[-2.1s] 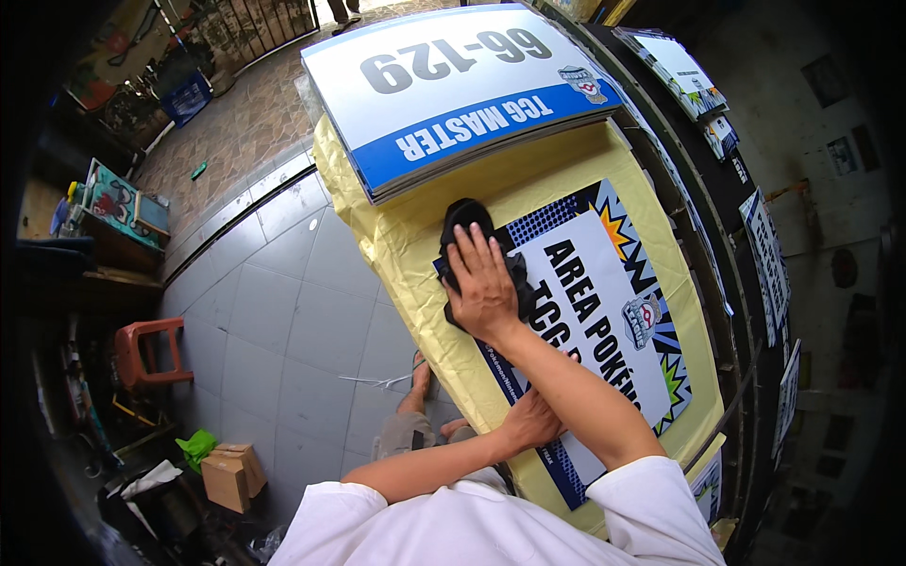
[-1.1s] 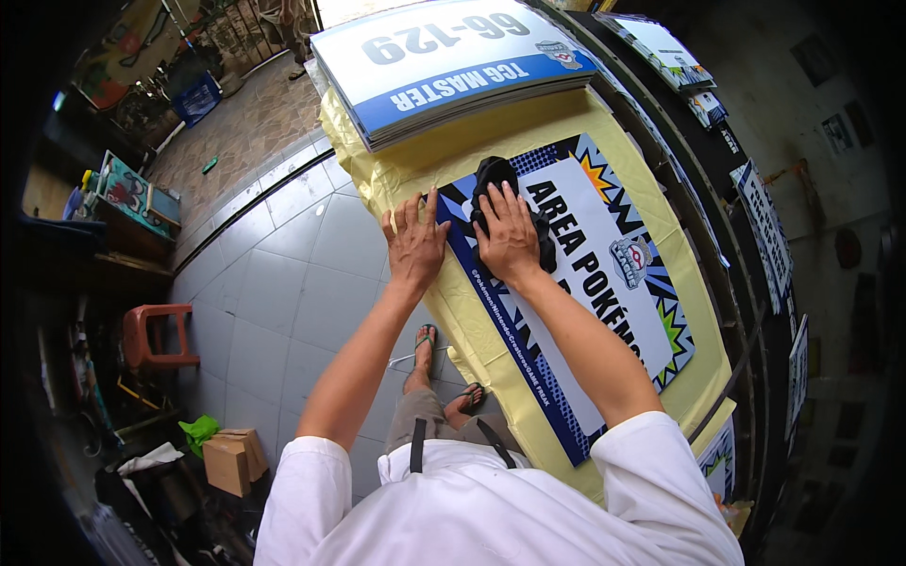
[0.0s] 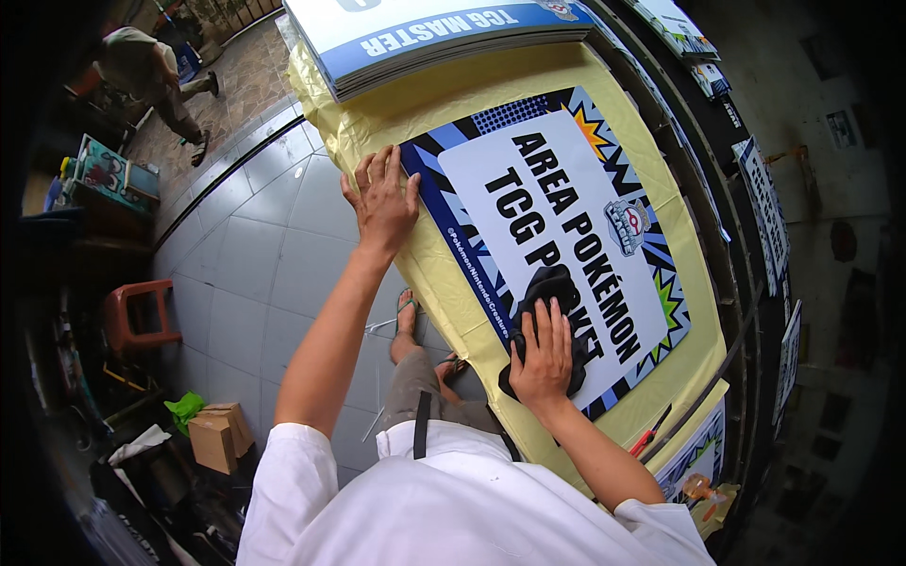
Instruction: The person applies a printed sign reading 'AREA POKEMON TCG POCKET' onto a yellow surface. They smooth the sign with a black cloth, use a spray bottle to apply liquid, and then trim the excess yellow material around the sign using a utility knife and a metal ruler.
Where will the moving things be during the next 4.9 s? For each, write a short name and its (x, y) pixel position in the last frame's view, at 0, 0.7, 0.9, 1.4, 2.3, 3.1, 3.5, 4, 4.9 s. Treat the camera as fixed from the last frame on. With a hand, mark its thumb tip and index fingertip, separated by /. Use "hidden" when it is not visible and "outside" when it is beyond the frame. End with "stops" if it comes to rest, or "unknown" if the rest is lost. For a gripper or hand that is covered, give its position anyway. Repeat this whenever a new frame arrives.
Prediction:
black cloth: (549, 318) (576, 381) (581, 380) (461, 145) (590, 394) (458, 132) (524, 150) (430, 169) (582, 466)
left hand: (414, 177)/(394, 147) (409, 173)/(388, 145) (412, 174)/(393, 145) (401, 180)/(389, 146) (382, 179)/(370, 131) (389, 196)/(366, 146) (392, 198)/(401, 159) (380, 194)/(358, 151) (619, 170)/(634, 161)
right hand: (514, 343)/(524, 313) (547, 397)/(561, 370) (552, 396)/(569, 371) (421, 157)/(439, 124) (556, 400)/(582, 377) (434, 149)/(435, 119) (497, 172)/(499, 140) (401, 200)/(396, 166) (594, 460)/(591, 467)

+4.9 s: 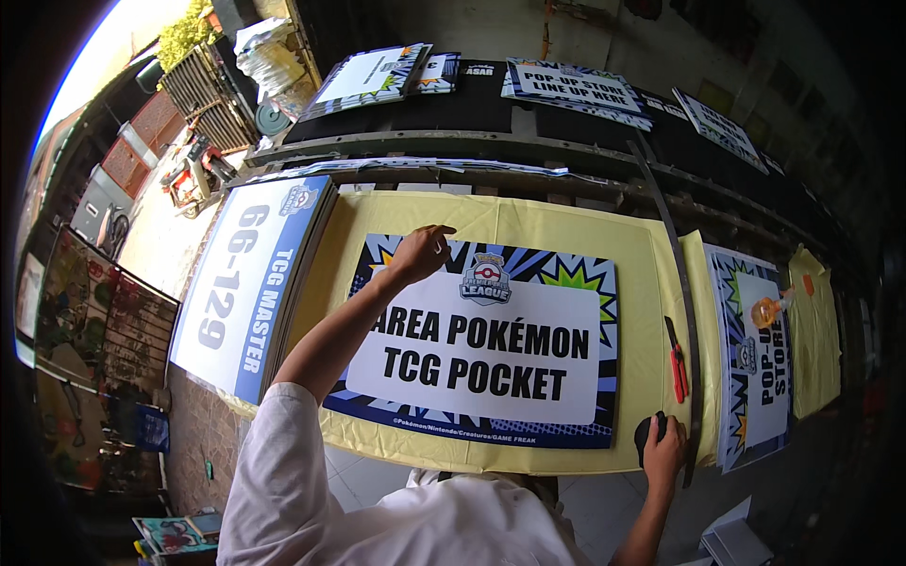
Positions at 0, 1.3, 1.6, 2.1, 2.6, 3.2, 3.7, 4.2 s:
'AREA POKEMON TCG POCKET' sign: (478, 351) (447, 269) (440, 313) (431, 336) (463, 335) (471, 325) stops
long metal ruler: (685, 290) (674, 258) (675, 254) (710, 275) (651, 325) (561, 348) (558, 340) (558, 339)
left hand: (449, 253)/(451, 232) (321, 195)/(326, 203) (325, 296)/(334, 304) (351, 321)/(333, 325) (381, 317)/(352, 301) (523, 363)/(527, 324) (530, 323)/(540, 289) (550, 316)/(549, 281)
right hand: (657, 420)/(664, 421) (682, 338)/(691, 336) (675, 333)/(682, 331) (708, 352)/(721, 332) (618, 464)/(641, 448) (532, 467)/(553, 455) (521, 459)/(543, 441) (522, 463)/(544, 445)

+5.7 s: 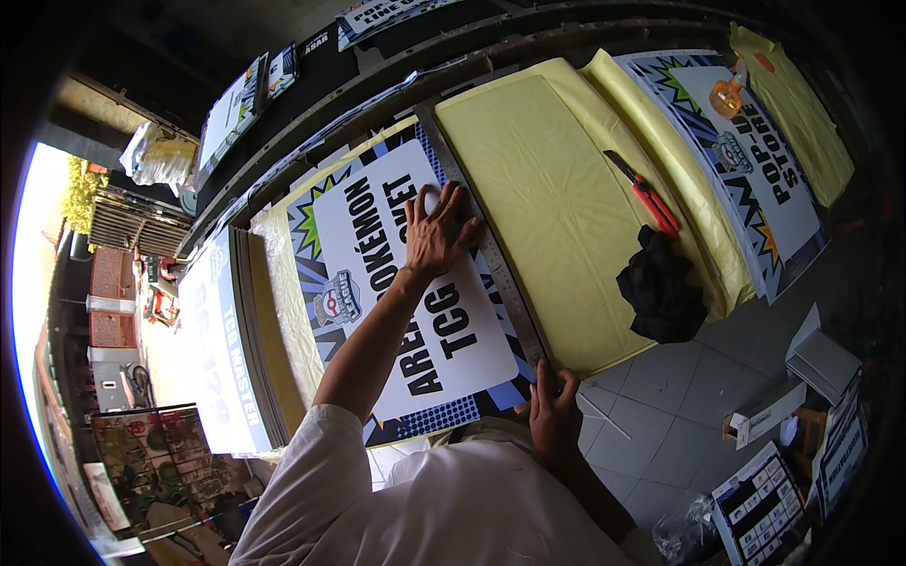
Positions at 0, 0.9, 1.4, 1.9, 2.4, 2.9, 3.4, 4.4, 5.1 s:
left hand: (477, 223)/(458, 187) (477, 222)/(460, 186) (478, 221)/(460, 185) (481, 222)/(464, 190) (481, 217)/(466, 200) (479, 219)/(464, 186) (475, 216)/(460, 185) (486, 253)/(458, 179) (495, 262)/(458, 183)
right hand: (531, 391)/(542, 360) (529, 392)/(541, 361) (538, 410)/(561, 379) (541, 408)/(557, 383) (540, 409)/(555, 385) stops

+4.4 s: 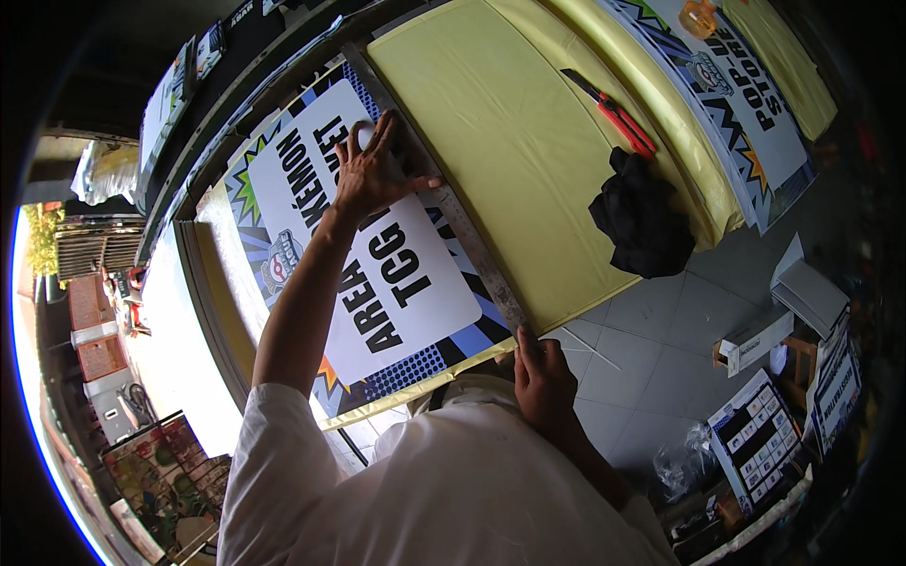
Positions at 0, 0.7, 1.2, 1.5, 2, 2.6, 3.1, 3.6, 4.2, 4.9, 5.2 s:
'AREA POKEMON TCG POCKET' sign: (358, 229) (351, 230) (350, 228) (350, 228) (353, 225) (359, 245) (358, 247) (359, 248) (355, 243) stops
long metal ruler: (444, 195) (438, 182) (438, 182) (437, 183) (438, 181) (428, 177) (426, 176) (427, 177) (426, 171) (435, 180) (434, 190)
left hand: (436, 190)/(395, 115) (446, 198)/(395, 120) (445, 194)/(396, 121) (443, 194)/(396, 122) (418, 138)/(383, 104) (368, 56)/(341, 65) (367, 57)/(349, 66) (367, 58)/(350, 67) (374, 70)/(361, 62) (399, 119)/(374, 59) (381, 116)/(365, 57)
right hand: (519, 355)/(522, 325) (519, 357)/(523, 328) (520, 356)/(523, 327) (519, 361)/(525, 328) (520, 363)/(526, 327) (521, 367)/(526, 336) (522, 373)/(525, 344) (522, 376)/(526, 345) (522, 367)/(526, 338) stops

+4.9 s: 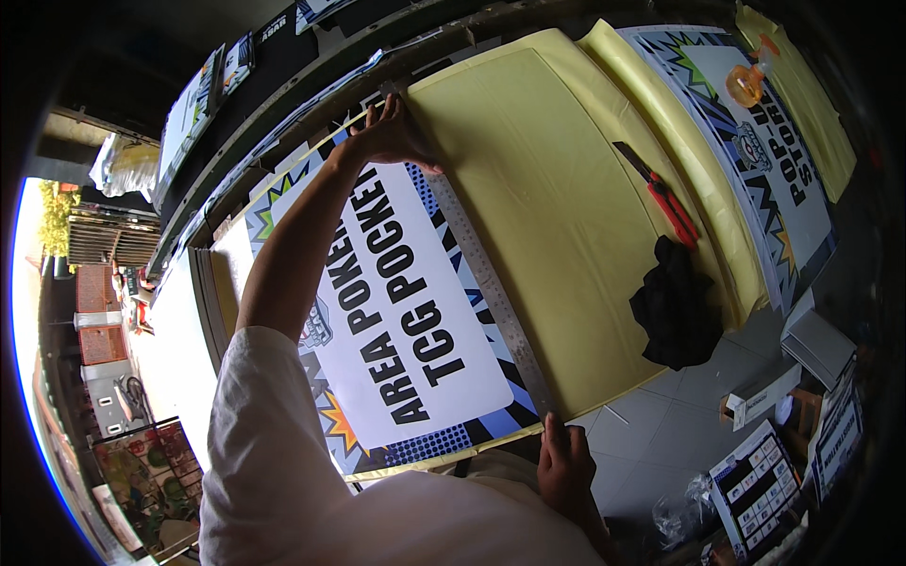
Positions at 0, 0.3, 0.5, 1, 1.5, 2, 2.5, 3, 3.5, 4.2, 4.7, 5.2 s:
long metal ruler: (471, 250) (469, 260) (474, 259) (475, 261) (471, 248) (475, 250) (479, 252) (483, 254) (484, 258) (483, 251) (490, 253) (491, 255)
red utility knife: (661, 194) (661, 194) (661, 194) (661, 194) (661, 194) (659, 192) (650, 189) (492, 109) (416, 113) (416, 113) (423, 119) (429, 128)
left hand: (435, 174)/(411, 101) (414, 167)/(401, 98) (416, 163)/(404, 96) (423, 169)/(407, 101) (433, 175)/(409, 105) unknown
right hand: (542, 439)/(551, 413) (540, 439)/(548, 412) (540, 439)/(549, 412) (542, 437)/(551, 410) (542, 442)/(555, 413) (679, 231)/(691, 214) (673, 218)/(682, 205) (497, 129)/(503, 110) (426, 160)/(426, 114) (432, 144)/(422, 112) (429, 164)/(427, 120) (431, 170)/(434, 132)

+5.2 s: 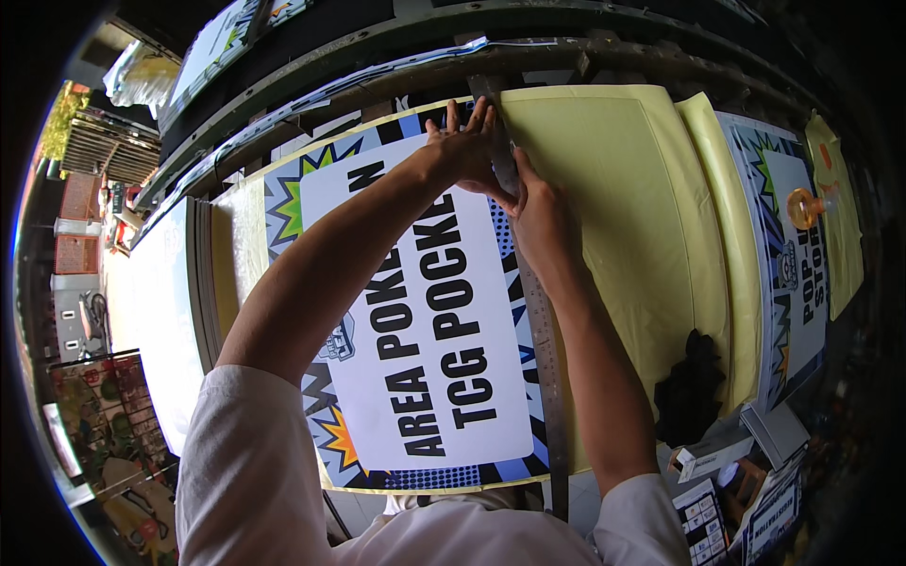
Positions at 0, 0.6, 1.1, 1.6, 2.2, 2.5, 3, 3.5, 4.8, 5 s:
red utility knife: (515, 147) (524, 176) (530, 197) (534, 206) (537, 222) (540, 234) (543, 253) (546, 279) (538, 384) (538, 384)
right hand: (506, 196)/(521, 154) (532, 212)/(530, 172) (541, 238)/(535, 198) (544, 249)/(541, 205) (546, 264)/(543, 222) (549, 276)/(546, 234) (553, 300)/(550, 256) (551, 324)/(556, 275) (533, 401)/(545, 375) (536, 399)/(548, 374)

